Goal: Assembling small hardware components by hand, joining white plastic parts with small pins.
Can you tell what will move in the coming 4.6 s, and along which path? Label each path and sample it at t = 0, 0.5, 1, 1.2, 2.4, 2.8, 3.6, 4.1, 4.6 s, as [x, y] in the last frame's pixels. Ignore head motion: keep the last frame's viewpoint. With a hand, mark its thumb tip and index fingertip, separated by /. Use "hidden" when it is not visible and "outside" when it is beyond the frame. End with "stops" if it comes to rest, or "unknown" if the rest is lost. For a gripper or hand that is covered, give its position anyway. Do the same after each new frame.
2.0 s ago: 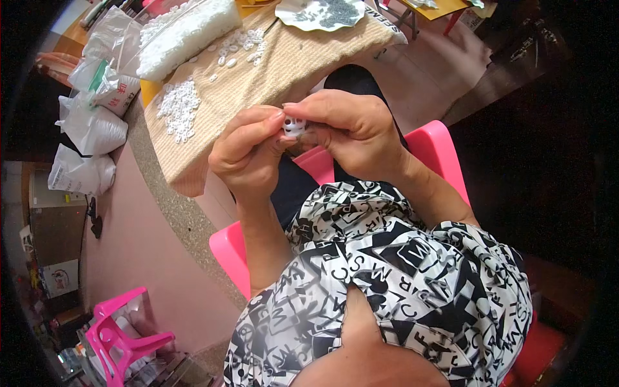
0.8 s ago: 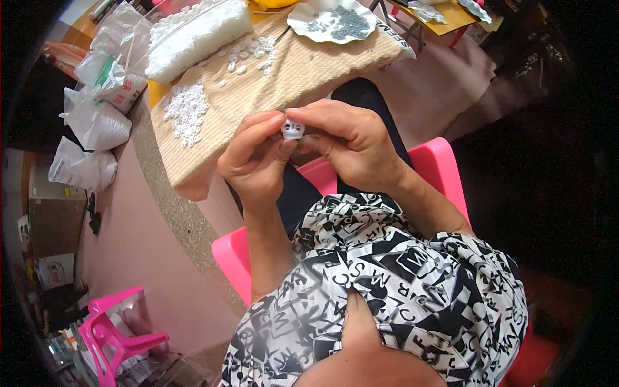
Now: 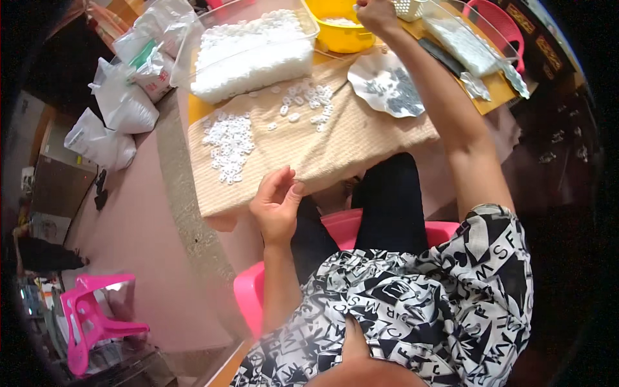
small white plastic plunger: hidden hidden hidden hidden [342, 196] [350, 198] [356, 197] [351, 196] [338, 185]
left hand: [300, 184]/[287, 167] [269, 96]/[272, 93] [281, 105]/[278, 101] [279, 105]/[278, 104] [340, 203]/[342, 187] [343, 201]/[346, 194] [351, 202]/[351, 193] [351, 199]/[350, 195] [338, 186]/[338, 186]
right hand: [358, 9]/[358, 8] [370, 82]/[361, 70] [368, 90]/[365, 88] [370, 90]/[366, 85] [370, 184]/[360, 180] [369, 189]/[362, 186] unknown

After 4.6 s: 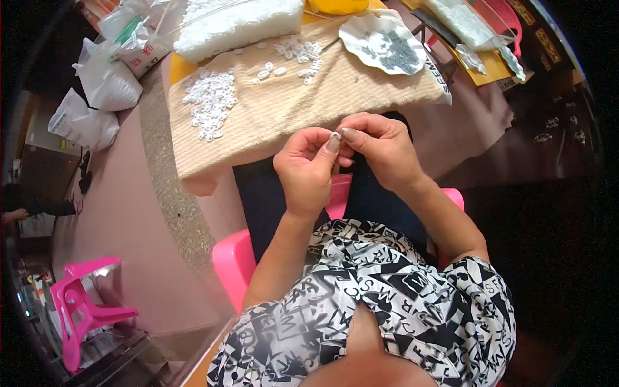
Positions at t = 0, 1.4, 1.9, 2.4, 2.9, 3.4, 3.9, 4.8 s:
small white plastic plunger: [336, 136] [310, 129] [328, 135] [334, 138] [339, 141] [343, 143] [347, 147] [346, 166]
white oval plastic housing: [269, 67] [330, 133] [353, 140] [355, 146] [370, 134] [366, 139] [361, 141] [355, 163]
tiny metal spring: hidden [316, 123] [335, 130] [340, 134] [344, 136] [349, 138] hidden hidden
left hand: [336, 137]/[335, 138] [307, 135]/[308, 120] [323, 140]/[326, 125] [328, 143]/[334, 129] [329, 145]/[336, 130] [337, 147]/[339, 131] [343, 151]/[344, 135] [349, 174]/[346, 148]
right hand: [348, 132]/[341, 130] [342, 128]/[331, 125] [362, 140]/[346, 125] [359, 149]/[349, 134] [374, 122]/[362, 125] [369, 140]/[360, 130] [364, 142]/[357, 130] [361, 165]/[357, 157]

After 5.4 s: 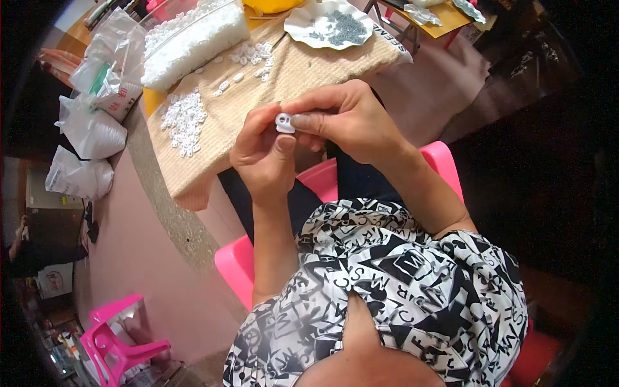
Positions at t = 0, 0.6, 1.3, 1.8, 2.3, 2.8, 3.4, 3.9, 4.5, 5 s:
small white plastic plunger: [285, 130] [269, 6] hidden hidden hidden hidden hidden hidden hidden hidden
white oval plastic housing: [284, 121] [270, 3] hidden hidden hidden hidden hidden hidden hidden hidden
small white plastic plunger: hidden hidden hidden hidden hidden [256, 62] [280, 114] [297, 122] [303, 122] [304, 126]
tiny metal spring: hidden hidden hidden hidden hidden hidden [287, 100] [306, 108] [308, 117] hidden
left hand: [285, 136]/[267, 107] [253, 122]/[249, 112] [236, 74]/[235, 66] [240, 66]/[240, 61] [257, 57]/[263, 50] [252, 67]/[255, 62] [274, 121]/[271, 109] [287, 125]/[288, 117] [295, 127]/[294, 117] [306, 130]/[301, 126]
right hand: [296, 121]/[285, 115] [269, 2]/[269, 3] [315, 27]/[307, 24] [320, 38]/[321, 37] [321, 32]/[319, 33] [308, 34]/[307, 37] [297, 96]/[289, 101] [314, 110]/[306, 113] [312, 113]/[308, 117] [312, 127]/[312, 125]

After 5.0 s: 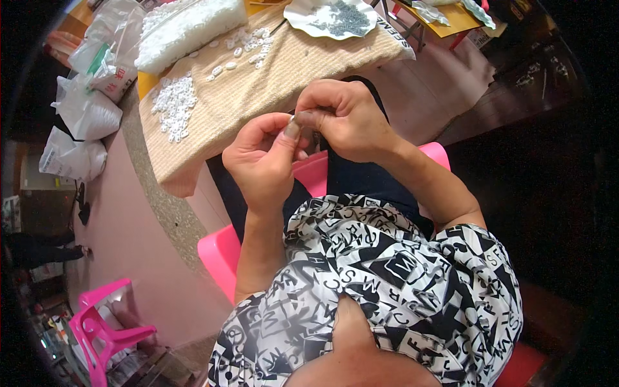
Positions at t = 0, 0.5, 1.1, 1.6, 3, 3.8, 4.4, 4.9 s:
small white plastic plunger: [293, 119] [255, 104] [211, 113] [246, 101] [263, 112] [281, 114] [285, 120] [290, 125]
white oval plastic housing: hidden hidden hidden hidden [304, 79] [298, 101] [299, 108] [294, 116]
tiny metal spring: hidden hidden hidden [248, 94] hidden [289, 111] [292, 117] hidden
left hand: [294, 123]/[291, 118] [255, 106]/[252, 97] [211, 119]/[209, 111] [242, 106]/[242, 97] [257, 111]/[259, 105] [274, 118]/[279, 108] [281, 123]/[284, 113] [291, 127]/[288, 111]
right hand: [302, 120]/[302, 118] [317, 71]/[308, 74] [237, 61]/[235, 64] [256, 86]/[254, 81] [303, 80]/[299, 77] [307, 102]/[293, 97] [307, 110]/[297, 106] [304, 115]/[296, 113]

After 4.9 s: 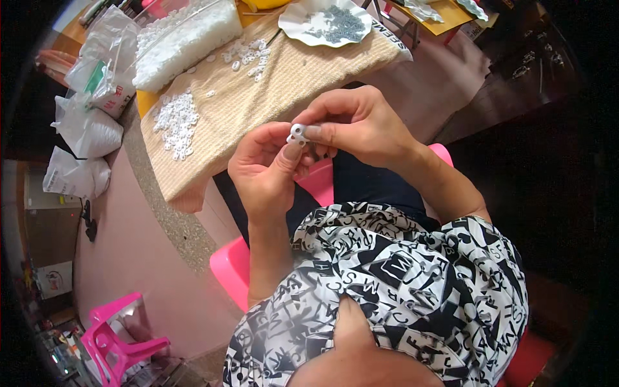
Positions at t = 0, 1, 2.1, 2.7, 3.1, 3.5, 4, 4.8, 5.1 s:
small white plastic plunger: [295, 140] hidden [287, 130] outside hidden hidden hidden hidden hidden
white oval plastic housing: [299, 132] [300, 146] [292, 125] outside hidden hidden hidden hidden hidden
small white plastic plunger: hidden hidden hidden hidden hidden hidden hidden [249, 94] [242, 117]
left hand: [296, 143]/[292, 127] [307, 161]/[296, 141] [291, 141]/[281, 114] [254, 132]/[250, 123] [244, 128]/[239, 121] [215, 101]/[210, 97] [249, 64]/[252, 63] [243, 94]/[244, 90] [245, 120]/[236, 108]
right hand: [308, 131]/[300, 129] [304, 145]/[307, 146] [299, 130]/[287, 122] outside outside [321, 33]/[320, 32] [313, 34]/[313, 34] [301, 26]/[303, 28] [311, 14]/[310, 16]

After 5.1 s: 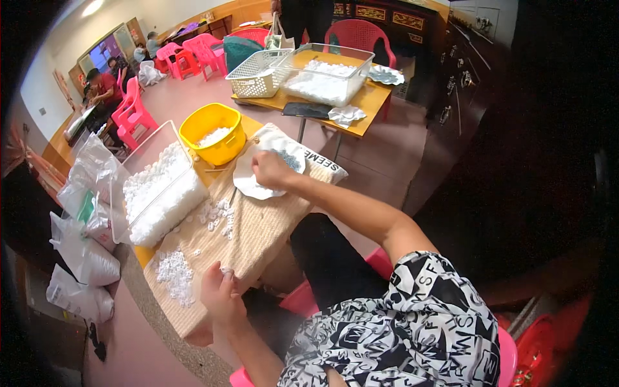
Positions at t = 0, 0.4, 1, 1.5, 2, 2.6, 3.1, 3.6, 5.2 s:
small white plastic plunger: [226, 271] [229, 273] [234, 273] [238, 272] [243, 271] [260, 270] [262, 269] [263, 270] [225, 270]
tiny metal spring: hidden hidden hidden hidden hidden [261, 265] [261, 266] [264, 266] [225, 265]
left hand: [229, 273]/[220, 264] [227, 278]/[221, 267] [230, 277]/[227, 272] [236, 276]/[229, 266] [246, 275]/[241, 271] [262, 272]/[254, 269] [261, 273]/[258, 268] [262, 272]/[258, 268] [224, 275]/[218, 268]
right hand: [256, 166]/[255, 167] [267, 164]/[259, 163] [261, 178]/[256, 177] [257, 172]/[250, 170] [256, 252]/[256, 257] [263, 260]/[262, 265] [261, 259]/[261, 265] [264, 264]/[264, 267] [236, 199]/[233, 198]

